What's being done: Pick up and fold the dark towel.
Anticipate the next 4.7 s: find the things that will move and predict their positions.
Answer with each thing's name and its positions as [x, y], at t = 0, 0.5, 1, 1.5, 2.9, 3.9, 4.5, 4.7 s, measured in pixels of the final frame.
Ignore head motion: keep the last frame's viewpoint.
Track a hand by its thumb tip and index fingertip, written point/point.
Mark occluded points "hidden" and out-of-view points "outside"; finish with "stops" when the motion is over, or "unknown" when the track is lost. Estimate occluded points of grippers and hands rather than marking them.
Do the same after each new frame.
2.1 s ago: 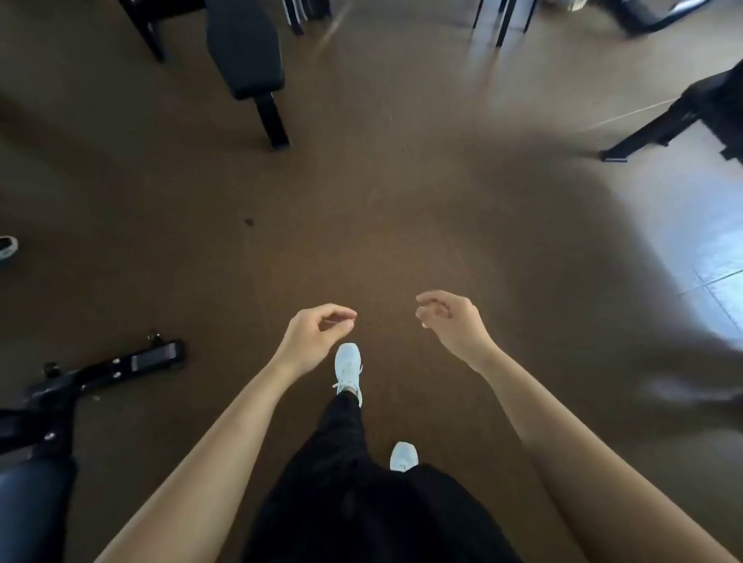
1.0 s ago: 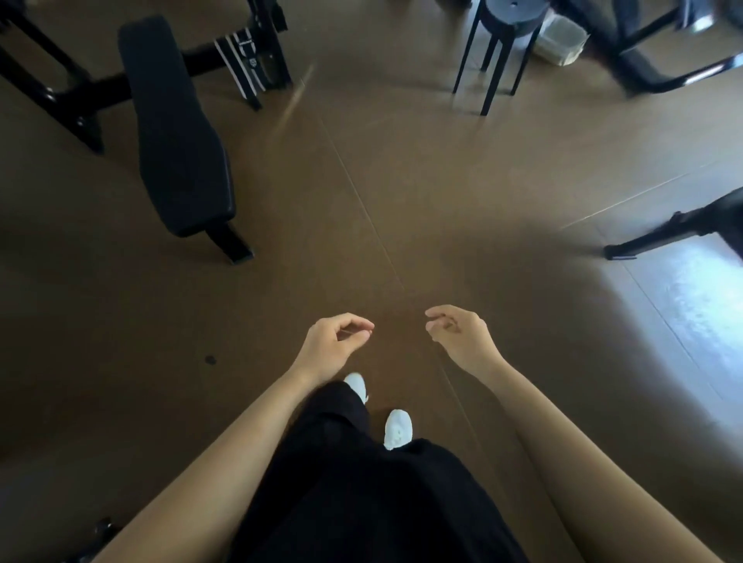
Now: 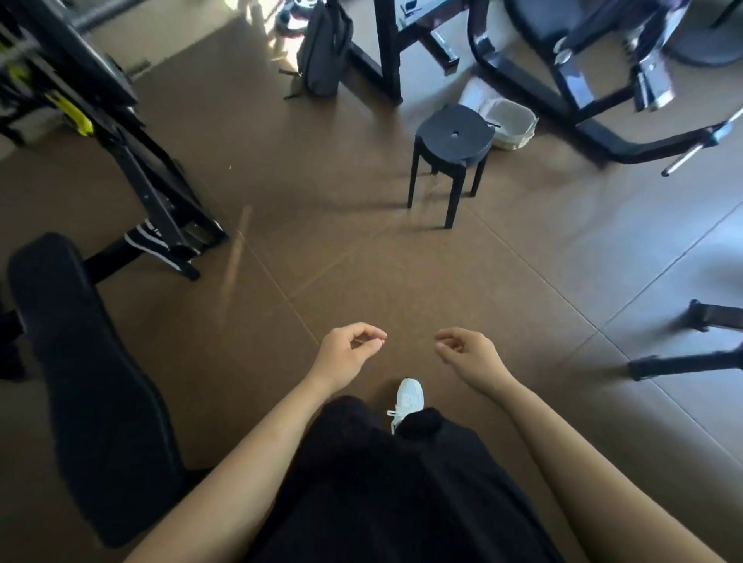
dark purple towel: [615, 16] [615, 16] [615, 16] [615, 16] outside [554, 14] [517, 64] [515, 78]
left hand: [377, 343]/[384, 341] [416, 153]/[424, 148] [500, 3]/[506, 4] outside outside outside [517, 31]/[521, 25] [518, 45]/[522, 40]
right hand: [438, 347]/[433, 341] [474, 154]/[470, 159] [556, 47]/[551, 49] outside outside [589, 4]/[591, 5] [534, 44]/[541, 30] [523, 48]/[524, 42]

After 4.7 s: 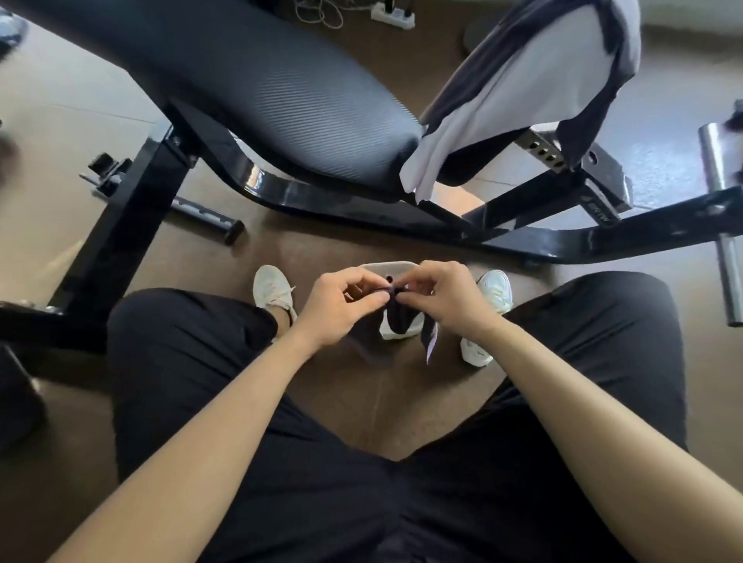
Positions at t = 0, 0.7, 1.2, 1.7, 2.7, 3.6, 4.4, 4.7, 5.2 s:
dark purple towel: [401, 313] [396, 307] [390, 315] [399, 291] [390, 314] [382, 317] [358, 305] [358, 286] [374, 277]
left hand: [384, 296]/[388, 286] [357, 320]/[352, 318] [335, 327]/[334, 319] [349, 294]/[352, 288] [370, 289]/[361, 270] [371, 292]/[371, 281] [288, 249]/[282, 238] [277, 249]/[279, 228] [270, 239]/[275, 228]
right hand: [400, 297]/[390, 281] [440, 281]/[439, 280] [474, 264]/[472, 260] [461, 272]/[452, 257] [415, 285]/[411, 277] [389, 302]/[388, 295] [431, 319]/[434, 312] [456, 284]/[452, 271] [468, 240]/[469, 236]

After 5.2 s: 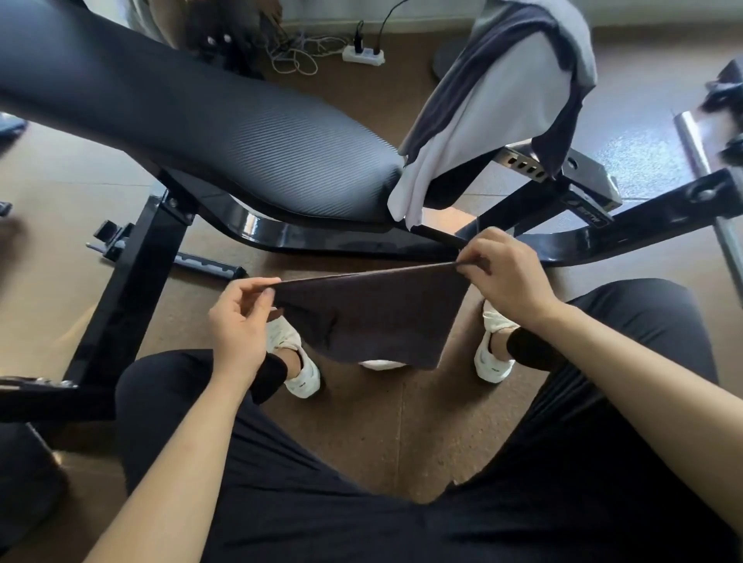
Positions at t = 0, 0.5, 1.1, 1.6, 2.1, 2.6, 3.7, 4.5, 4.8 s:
dark purple towel: [374, 313] [365, 329] [389, 298] [384, 310] [387, 308] [391, 318] [414, 323] [394, 315] [404, 320]
left hand: [267, 292]/[271, 280] [288, 297]/[290, 291] [334, 282]/[332, 279] [298, 286]/[297, 282] [334, 289]/[332, 286] [386, 302]/[385, 291] [392, 346]/[383, 287] [355, 298]/[358, 287] [395, 321]/[393, 290]
right hand: [459, 265]/[460, 262] [465, 291]/[461, 285] [438, 264]/[437, 262] [467, 263]/[471, 267] [428, 275]/[429, 277] [396, 300]/[393, 292] [434, 301]/[429, 295] [436, 283]/[433, 277] [418, 296]/[411, 288]

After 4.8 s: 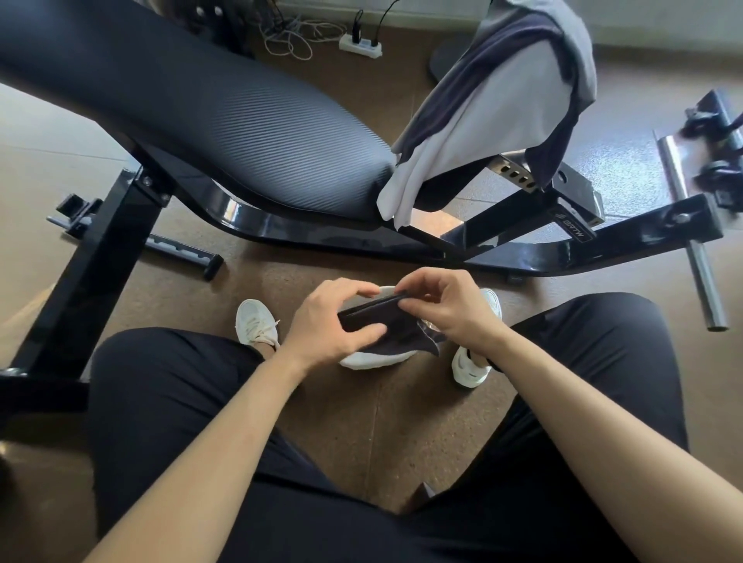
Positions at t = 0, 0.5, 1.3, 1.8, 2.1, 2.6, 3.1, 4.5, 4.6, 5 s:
dark purple towel: [389, 325] [373, 328] [327, 312] [300, 296] [290, 289] [275, 273] [328, 293] [359, 300] [365, 303] [362, 307]
left hand: [379, 326]/[379, 294] [377, 284]/[382, 277] [287, 275]/[295, 260] [291, 256]/[313, 242] [253, 215]/[265, 207] [230, 190]/[245, 186] [230, 260]/[239, 263] [356, 287]/[357, 269] [361, 296]/[366, 277] [328, 282]/[333, 266]
right hand: [404, 301]/[398, 292] [395, 327]/[389, 310] [401, 347]/[391, 336] [338, 320]/[330, 288] [348, 297]/[342, 297] [346, 312]/[343, 300] [413, 278]/[412, 276] [377, 298]/[376, 260] [376, 306]/[377, 258] [394, 299]/[395, 286]

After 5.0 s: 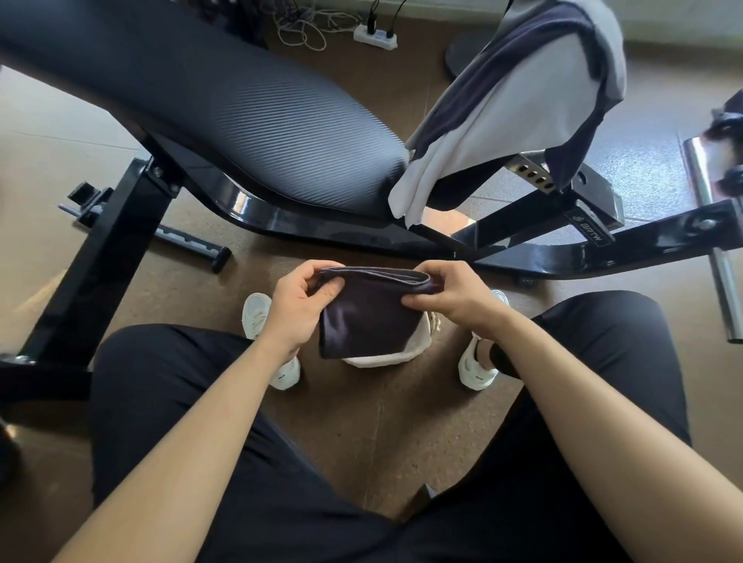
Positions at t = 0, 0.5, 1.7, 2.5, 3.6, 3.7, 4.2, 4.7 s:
dark purple towel: [371, 309] [387, 312] [375, 294] [373, 287] [375, 291] [376, 291] [372, 300] [374, 320]
left hand: [337, 282]/[344, 266] [362, 303]/[371, 285] [363, 311]/[341, 262] [378, 324]/[357, 265] [368, 308]/[346, 242] [368, 307]/[365, 249] [372, 319]/[369, 271] [373, 333]/[368, 302]
right hand: [405, 301]/[406, 289] [417, 274]/[413, 274] [396, 321]/[387, 263] [390, 309]/[389, 243] [388, 317]/[379, 259] [389, 318]/[383, 255] [384, 323]/[382, 265] [380, 331]/[378, 297]

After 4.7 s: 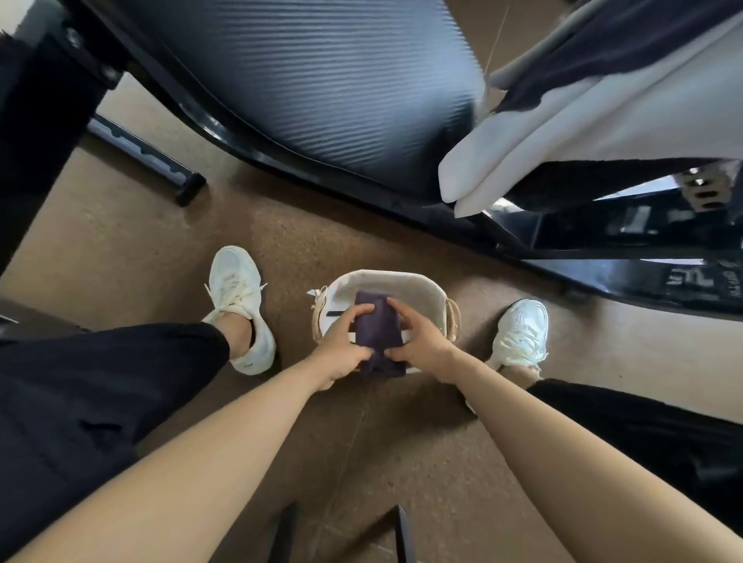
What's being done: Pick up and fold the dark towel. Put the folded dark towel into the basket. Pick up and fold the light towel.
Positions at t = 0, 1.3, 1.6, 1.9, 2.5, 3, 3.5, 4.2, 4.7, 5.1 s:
dark purple towel: [378, 333] [345, 319] stops
left hand: [374, 354]/[376, 307] [316, 318]/[315, 296] [316, 318]/[317, 296] [312, 323]/[319, 297] [411, 238]/[418, 229] outside outside outside unknown
right hand: [384, 351]/[389, 300] [348, 342]/[334, 309] [348, 343]/[333, 307] [369, 343]/[360, 322] [565, 195]/[575, 199] outside outside unknown

